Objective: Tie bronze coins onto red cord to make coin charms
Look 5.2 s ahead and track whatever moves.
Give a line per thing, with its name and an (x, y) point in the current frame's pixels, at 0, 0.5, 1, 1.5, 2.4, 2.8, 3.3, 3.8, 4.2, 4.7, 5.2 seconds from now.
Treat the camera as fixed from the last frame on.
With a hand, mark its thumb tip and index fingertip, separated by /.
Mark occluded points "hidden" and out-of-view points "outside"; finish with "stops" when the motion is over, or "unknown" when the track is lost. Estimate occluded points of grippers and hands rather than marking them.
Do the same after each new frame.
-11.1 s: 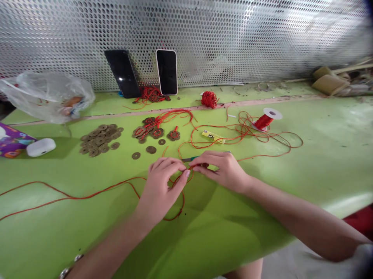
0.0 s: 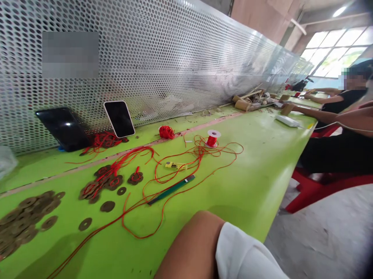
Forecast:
red cord with tied bronze coins: hidden hidden (88, 267) (144, 237) (134, 240) (135, 243) (130, 240) (135, 243) (135, 244) (113, 241) (108, 244)

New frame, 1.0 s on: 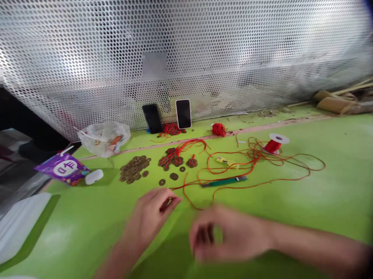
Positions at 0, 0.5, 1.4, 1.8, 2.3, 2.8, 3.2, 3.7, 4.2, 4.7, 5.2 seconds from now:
red cord with tied bronze coins: (169, 202) (200, 203) (193, 201) (193, 204) (191, 200) (194, 203) (194, 204) (182, 195) (179, 195) (176, 198) (169, 193)
left hand: (178, 197)/(173, 205) (196, 201)/(192, 213) (194, 202)/(199, 204) (194, 203)/(198, 206) (194, 200)/(196, 203) (195, 204)/(198, 207) (196, 204)/(198, 208) (192, 194)/(190, 199) (190, 195)/(192, 190) (188, 193)/(189, 191) (184, 188)/(183, 185)

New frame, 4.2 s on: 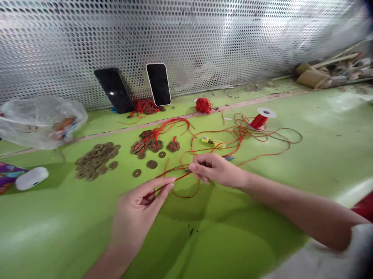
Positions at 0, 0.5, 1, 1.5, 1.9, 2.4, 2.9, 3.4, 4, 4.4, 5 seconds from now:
yellow lighter: (213, 143) (213, 143) (214, 136) (198, 156) (203, 154) (202, 172) (199, 166) (204, 155) (209, 172) (204, 163) (197, 173)
red cord with tied bronze coins: (154, 192) (151, 197) (140, 193) (150, 191) (150, 192) (182, 192) (170, 199) (161, 196) (162, 199) (159, 197) (166, 203)
left hand: (170, 189)/(172, 182) (166, 188)/(168, 184) (160, 183)/(159, 178) (168, 182)/(168, 179) (169, 184)/(170, 183) (182, 194)/(184, 194) (182, 192)/(179, 207) (177, 190)/(174, 203) (179, 192)/(177, 208) (173, 192)/(175, 194) (178, 196)/(181, 200)
right hand: (186, 172)/(197, 179) (189, 164)/(196, 173) (208, 138)/(211, 135) (186, 167)/(196, 175) (186, 169)/(199, 167) (183, 193)/(199, 182) (181, 186)/(197, 177) (188, 171)/(201, 170) (186, 192)/(200, 183) (183, 185)/(200, 174) (182, 192)/(196, 185)

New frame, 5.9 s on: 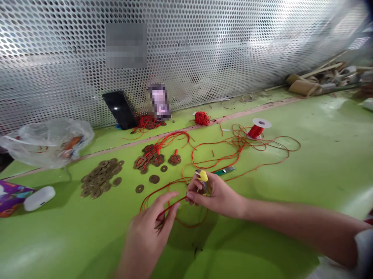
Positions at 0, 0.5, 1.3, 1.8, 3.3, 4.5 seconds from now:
red cord with tied bronze coins: (164, 213) (163, 210) (163, 212) (163, 211) (152, 204) (160, 208)
left hand: (176, 207)/(177, 201) (175, 204)/(175, 205) (177, 206)/(176, 209) (177, 205)/(176, 209) (169, 198)/(167, 196) (177, 202)/(177, 203)
right hand: (186, 197)/(201, 191) (184, 198)/(200, 188) (184, 198)/(199, 188) (184, 201)/(201, 188) (186, 194)/(197, 191) (182, 203)/(187, 195)

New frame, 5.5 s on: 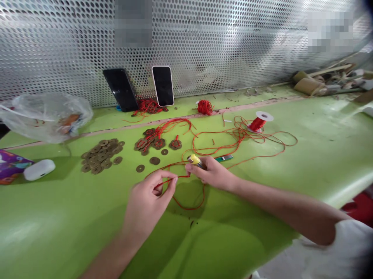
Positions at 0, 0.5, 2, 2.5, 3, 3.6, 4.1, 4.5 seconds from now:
yellow lighter: (196, 161) (195, 166) (195, 163) (195, 165) (197, 169) (199, 162) (198, 160) (199, 159)
red cord with tied bronze coins: (160, 186) (161, 188) (163, 189) (162, 189) (166, 193) (160, 187) (158, 186) (157, 186)
left hand: (175, 181)/(175, 183) (176, 183)/(176, 185) (177, 184)/(178, 187) (175, 185)/(176, 186) (179, 188)/(182, 184) (175, 184)/(175, 187) (175, 180)/(172, 183) (174, 181)/(172, 184)
right hand: (181, 172)/(189, 176) (180, 177)/(189, 182) (182, 175)/(188, 183) (183, 179)/(190, 184) (182, 186)/(190, 189) (183, 179)/(190, 183) (185, 171)/(189, 180) (185, 170)/(190, 177)

